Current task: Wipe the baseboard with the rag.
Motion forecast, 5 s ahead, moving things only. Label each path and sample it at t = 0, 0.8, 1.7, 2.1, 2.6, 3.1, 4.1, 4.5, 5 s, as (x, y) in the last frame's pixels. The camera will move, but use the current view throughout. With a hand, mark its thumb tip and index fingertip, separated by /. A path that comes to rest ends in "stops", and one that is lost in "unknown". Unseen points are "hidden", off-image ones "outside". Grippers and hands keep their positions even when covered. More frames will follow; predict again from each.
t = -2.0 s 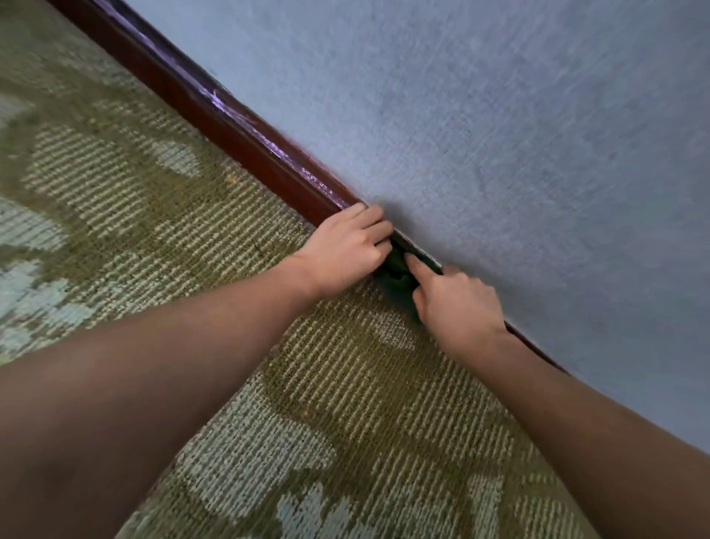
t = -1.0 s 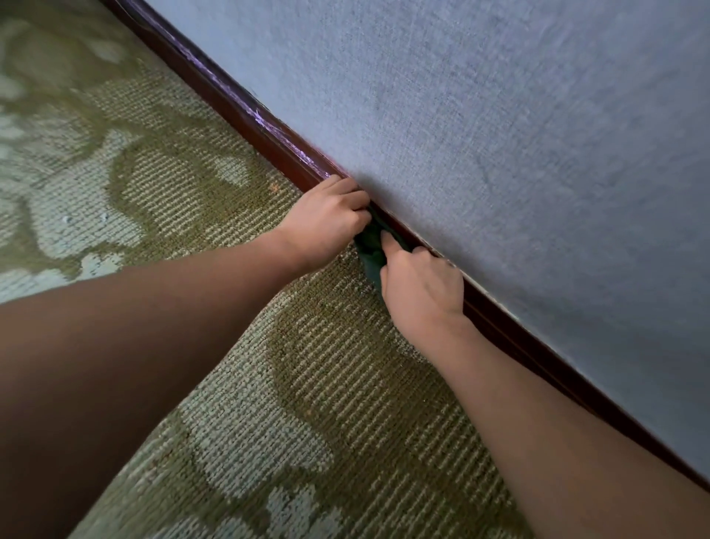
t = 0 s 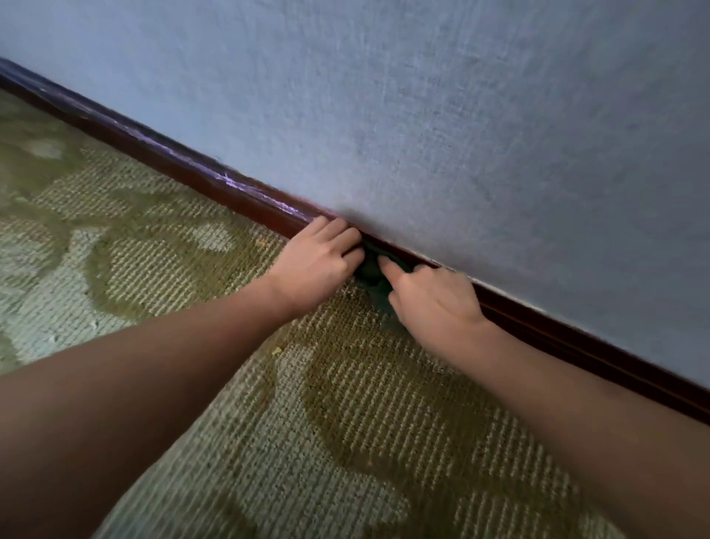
dark green rag: (376, 277) (373, 279) (347, 255) (340, 257) (362, 266) (356, 266) (318, 246) (335, 251) (332, 250)
left hand: (348, 257)/(345, 260) (333, 264)/(342, 258) (317, 235)/(320, 240) (298, 253)/(307, 248) (331, 252)/(336, 257) (312, 264)/(332, 247) (281, 237)/(292, 234) (295, 246)/(309, 234) (299, 239)/(307, 236)
right hand: (395, 274)/(373, 238) (389, 274)/(377, 231) (357, 261)/(348, 216) (358, 254)/(341, 215) (374, 273)/(367, 226) (380, 277)/(360, 227) (349, 254)/(330, 207) (357, 261)/(347, 214) (363, 259)/(346, 212)

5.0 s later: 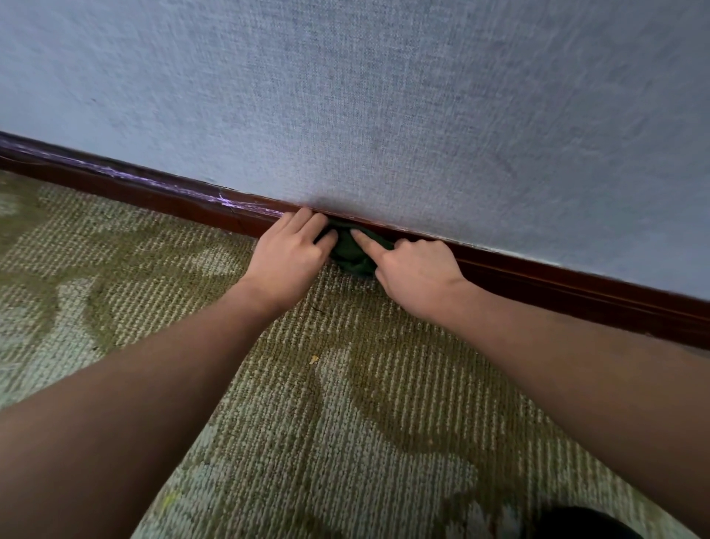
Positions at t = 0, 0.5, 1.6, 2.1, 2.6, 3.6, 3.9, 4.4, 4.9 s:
dark green rag: (349, 249) (350, 249) (351, 250) (350, 251) (335, 248) (329, 241) (310, 241) (286, 236) (284, 246)
left hand: (318, 244)/(321, 240) (319, 245)/(321, 242) (310, 254)/(321, 240) (314, 248)/(320, 244) (307, 233)/(310, 236) (288, 238)/(297, 228) (279, 229)/(280, 235) (246, 230)/(252, 231) (246, 251)/(255, 242)
right hand: (380, 252)/(355, 209) (373, 254)/(352, 210) (370, 255)/(352, 210) (368, 253)/(348, 211) (363, 246)/(334, 206) (355, 235)/(323, 191) (335, 234)/(301, 197) (314, 233)/(278, 195) (312, 250)/(287, 216)

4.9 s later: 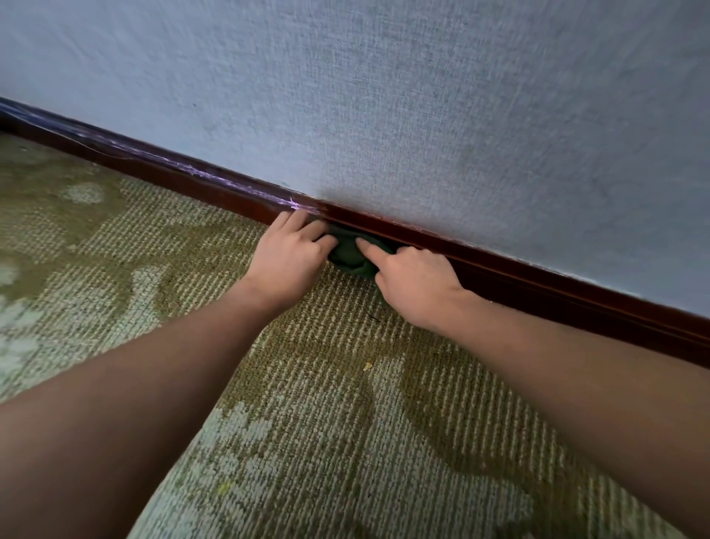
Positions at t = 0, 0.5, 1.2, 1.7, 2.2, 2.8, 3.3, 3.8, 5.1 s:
dark green rag: (349, 252) (338, 257) (341, 276) (341, 277) (347, 277) (331, 227) (309, 218) (325, 226) (318, 221)
left hand: (313, 254)/(322, 246) (300, 259)/(298, 252) (304, 273)/(313, 264) (342, 305)/(323, 279) (329, 279)/(330, 266) (294, 238)/(308, 232) (282, 215)/(289, 223) (298, 224)/(302, 226) (285, 230)/(291, 226)
right hand: (378, 259)/(355, 223) (367, 252)/(342, 229) (365, 264)/(351, 249) (352, 273)/(355, 259) (363, 286)/(354, 240) (358, 241)/(334, 217) (346, 244)/(336, 228) (355, 235)/(338, 206) (345, 246)/(335, 227)

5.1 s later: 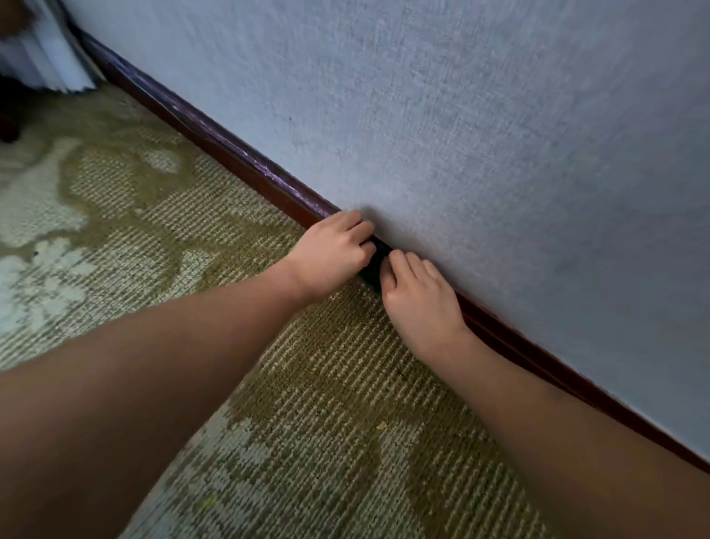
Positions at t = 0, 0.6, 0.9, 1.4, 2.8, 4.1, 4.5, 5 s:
dark green rag: (375, 262) (362, 253) (358, 250) (346, 246) (348, 242) (341, 239) (342, 239) (331, 231)
left hand: (340, 262)/(347, 261) (340, 231)/(337, 239) (334, 230)/(337, 235) (326, 225)/(327, 233) (313, 237)/(319, 233) (310, 229)/(323, 224) (303, 232)/(316, 226) (291, 230)/(309, 219)
right hand: (395, 296)/(390, 272) (390, 293)/(383, 259) (385, 278)/(382, 257) (364, 269)/(377, 253) (379, 285)/(371, 244) (361, 256)/(366, 240) (370, 272)/(367, 243) (357, 272)/(354, 237)

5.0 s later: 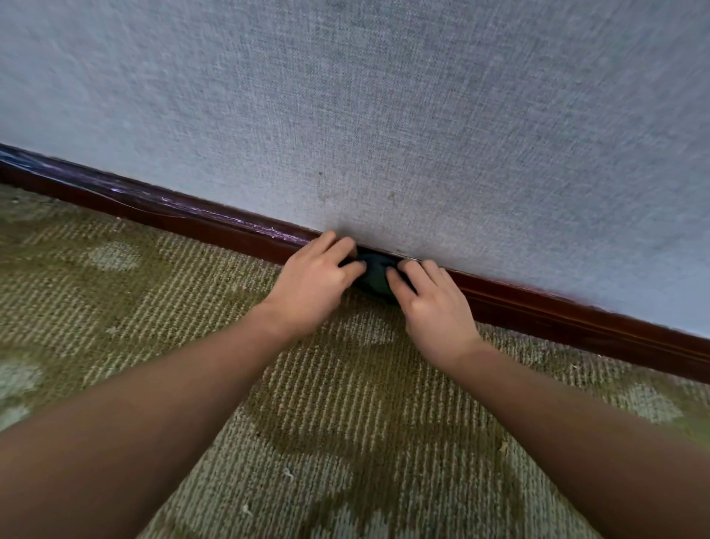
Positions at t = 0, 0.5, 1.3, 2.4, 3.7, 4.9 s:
dark green rag: (375, 273) (350, 269) (296, 252) (322, 258) (314, 250) (256, 242)
left hand: (330, 287)/(349, 269) (306, 280)/(321, 264) (251, 260)/(265, 245) (268, 276)/(282, 265) (268, 268)/(276, 256) (227, 239)/(232, 238)
right hand: (416, 305)/(402, 271) (390, 310)/(376, 271) (337, 271)/(321, 241) (346, 270)/(331, 239) (341, 259)/(322, 229) (281, 256)/(266, 220)

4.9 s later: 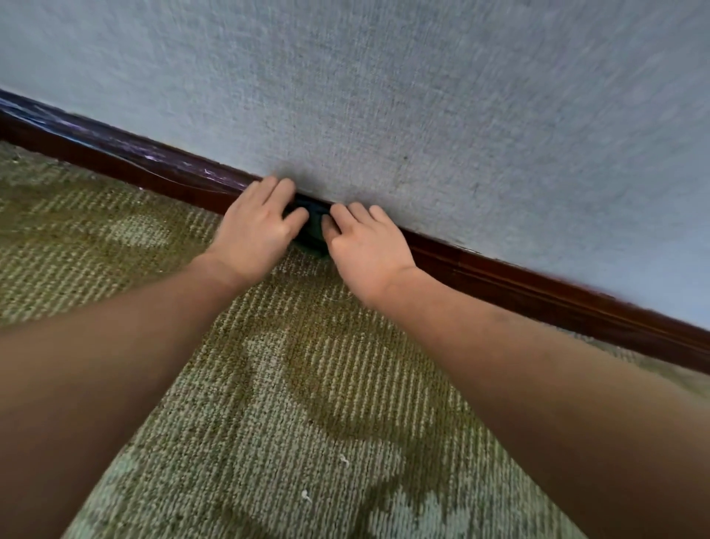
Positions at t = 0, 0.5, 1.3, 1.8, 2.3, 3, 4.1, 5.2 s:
dark green rag: (312, 224) (313, 223) (314, 221) (310, 219) (303, 221) (284, 214) (243, 201) (230, 202)
left hand: (284, 220)/(284, 219) (264, 235)/(276, 220) (274, 235)/(277, 232) (283, 206)/(276, 213) (274, 199)/(270, 209) (231, 206)/(245, 205) (187, 207)/(203, 192) (186, 182)/(205, 171)
right hand: (339, 241)/(323, 202) (336, 235)/(321, 206) (341, 222)/(315, 205) (339, 239)/(327, 231) (343, 227)/(320, 194) (323, 238)/(299, 190) (289, 227)/(257, 172) (266, 223)/(242, 180)

